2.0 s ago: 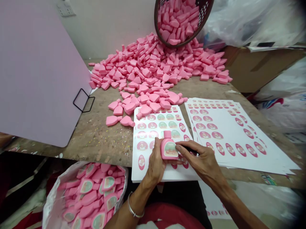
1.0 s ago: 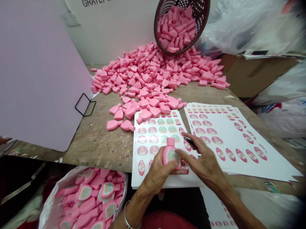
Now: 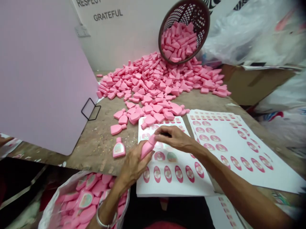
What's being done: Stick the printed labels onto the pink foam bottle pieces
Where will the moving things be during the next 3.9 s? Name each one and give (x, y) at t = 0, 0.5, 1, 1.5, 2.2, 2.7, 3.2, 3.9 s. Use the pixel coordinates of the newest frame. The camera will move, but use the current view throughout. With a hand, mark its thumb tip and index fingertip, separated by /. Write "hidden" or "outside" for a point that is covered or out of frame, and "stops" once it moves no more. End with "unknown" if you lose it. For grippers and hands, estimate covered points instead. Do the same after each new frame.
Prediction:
pink foam bottle: (148, 148) (164, 160) (164, 159) (164, 159) (163, 159) (163, 160) (164, 157) (161, 155)
black tweezers: (164, 134) (183, 154) (185, 156) (183, 157) (182, 160) (182, 161) (183, 161) (182, 157)
green printed label: (172, 157) (172, 157) (172, 157) (173, 156) (165, 162) (165, 162) (166, 161) (163, 157)
left hand: (151, 150)/(151, 143) (169, 155)/(167, 156) (169, 155)/(168, 156) (169, 155)/(168, 156) (151, 150)/(167, 152) (151, 151)/(167, 152) (157, 152)/(161, 149) (149, 148)/(161, 147)
right hand: (157, 138)/(157, 140) (181, 153)/(181, 154) (181, 154)/(182, 156) (179, 157)/(182, 157) (173, 159)/(170, 157) (172, 160)/(170, 158) (173, 160)/(171, 156) (170, 156)/(167, 153)

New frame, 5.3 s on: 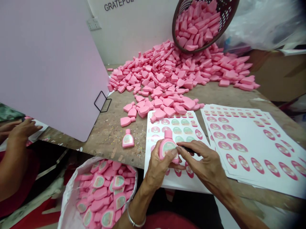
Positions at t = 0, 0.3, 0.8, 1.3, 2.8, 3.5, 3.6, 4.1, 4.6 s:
pink foam bottle: (169, 148) (171, 149) (173, 152) hidden (129, 139) stops
pink foam bottle: (158, 114) (158, 114) (158, 114) (158, 114) (171, 143) stops
black tweezers: (187, 149) (188, 140) (186, 145) (186, 139) (191, 139) stops
green printed label: (170, 149) (172, 150) (173, 153) hidden (128, 139) stops
left hand: (176, 149)/(172, 143) (177, 153)/(174, 144) (178, 162)/(177, 146) unknown
right hand: (179, 148)/(178, 145) (176, 146)/(180, 133) (175, 147)/(178, 134) (173, 143)/(177, 133) (188, 137)/(189, 139) (189, 137)/(189, 139) (188, 138)/(189, 140) (188, 137)/(189, 139) (186, 137)/(189, 138)

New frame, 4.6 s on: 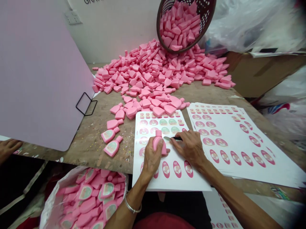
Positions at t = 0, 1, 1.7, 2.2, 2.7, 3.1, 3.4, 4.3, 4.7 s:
pink foam bottle: (159, 144) (158, 146) (158, 145) (149, 148) (139, 152) (123, 137) stops
pink foam bottle: (170, 110) (170, 110) (170, 110) (170, 110) (170, 110) (170, 108) (161, 132) (174, 138) (174, 138)
black tweezers: (177, 138) (176, 145) (174, 145) (176, 133) (189, 138) (173, 109) (172, 139) (191, 137) (189, 137)
green printed label: (167, 139) (159, 147) (159, 146) (150, 150) (141, 153) (123, 138) (123, 135) stops
left hand: (163, 138)/(162, 139) (145, 137)/(161, 137) (154, 140)/(160, 137) unknown
right hand: (173, 138)/(176, 138) (164, 144)/(163, 142) (163, 143)/(162, 142) (162, 139)/(168, 127) (178, 140)/(181, 132) (166, 113)/(174, 109) (166, 139)/(170, 131) (186, 136)/(188, 137) (186, 136)/(187, 136)

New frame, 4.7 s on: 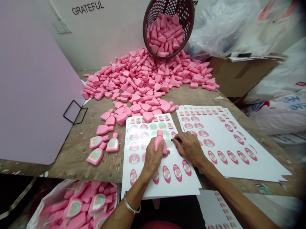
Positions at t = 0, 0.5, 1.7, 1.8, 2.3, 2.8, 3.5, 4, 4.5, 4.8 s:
pink foam bottle: (160, 143) (159, 142) (154, 145) (153, 145) (149, 147) (112, 149) stops
pink foam bottle: (148, 116) (148, 116) (148, 116) (148, 116) (148, 116) (146, 116) (147, 137) stops
black tweezers: (177, 140) (182, 140) (173, 144) (172, 143) (169, 136) (151, 115) (162, 130) stops
green printed label: (169, 144) (169, 142) (157, 145) (157, 146) (150, 148) (112, 150) stops
left hand: (165, 139)/(163, 139) (164, 138)/(163, 138) (146, 137)/(160, 138) (154, 140)/(160, 137) (151, 144)/(156, 143) (112, 145)/(109, 141) (151, 130)/(150, 133) stops
right hand: (174, 139)/(175, 140) (174, 139)/(179, 140) (161, 141)/(160, 140) (162, 142)/(160, 139) (155, 145)/(161, 129) (144, 119)/(152, 116) (160, 129)/(161, 131) (161, 130)/(162, 131) (159, 131)/(162, 131) (158, 132)/(162, 132)

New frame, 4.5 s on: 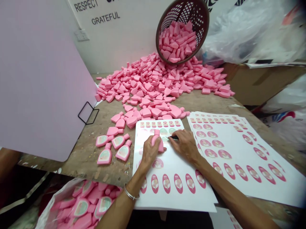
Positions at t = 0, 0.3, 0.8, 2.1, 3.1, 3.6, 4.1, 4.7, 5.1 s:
pink foam bottle: (157, 142) (157, 142) (157, 142) (155, 144) (116, 151) (109, 150) stops
pink foam bottle: hidden hidden hidden hidden hidden (176, 112) (178, 115) (180, 127) (178, 139)
black tweezers: (174, 137) (174, 137) (177, 141) (172, 143) (183, 117) (184, 114) (186, 111) (181, 124) (187, 135)
green printed label: (165, 140) (165, 139) (159, 143) (157, 145) (122, 149) (109, 150) stops
left hand: (162, 135)/(160, 138) (162, 136)/(161, 139) (147, 133)/(161, 136) (160, 142)/(161, 138) (122, 144)/(122, 146) (143, 136)/(144, 136) (167, 127)/(166, 125) (173, 123)/(176, 125) (177, 134)/(174, 137)
right hand: (170, 137)/(173, 137) (168, 138)/(172, 138) (166, 139)/(164, 137) (162, 143)/(160, 141) (177, 116)/(180, 114) unknown

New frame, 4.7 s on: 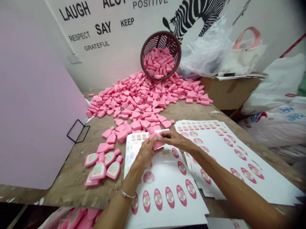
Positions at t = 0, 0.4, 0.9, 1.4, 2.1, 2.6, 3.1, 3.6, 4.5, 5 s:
pink foam bottle: (157, 141) (158, 151) (158, 151) (158, 151) (156, 150) (151, 155) (150, 157) (150, 156) (134, 163) (107, 154)
black tweezers: (165, 135) (174, 145) (175, 146) (174, 147) (178, 146) (172, 152) (170, 154) (169, 154) (174, 142) (176, 121)
green printed label: (166, 151) (166, 151) (166, 151) (166, 151) (166, 148) (154, 156) (153, 157) (152, 157) (135, 164) (120, 162)
left hand: (157, 135)/(161, 137) (163, 145)/(161, 148) (162, 145)/(161, 148) (162, 146)/(161, 148) (160, 144)/(159, 147) (143, 144)/(158, 147) (142, 145)/(159, 149) (142, 145)/(158, 149) (133, 155)/(137, 157) (116, 151)/(117, 146)
right hand: (159, 137)/(161, 140) (171, 146)/(171, 146) (171, 146)/(171, 147) (171, 147)/(171, 147) (172, 145)/(175, 146) (160, 151)/(158, 150) (159, 153)/(158, 151) (158, 152)/(156, 150) (167, 146)/(168, 138) (175, 122)/(173, 120)

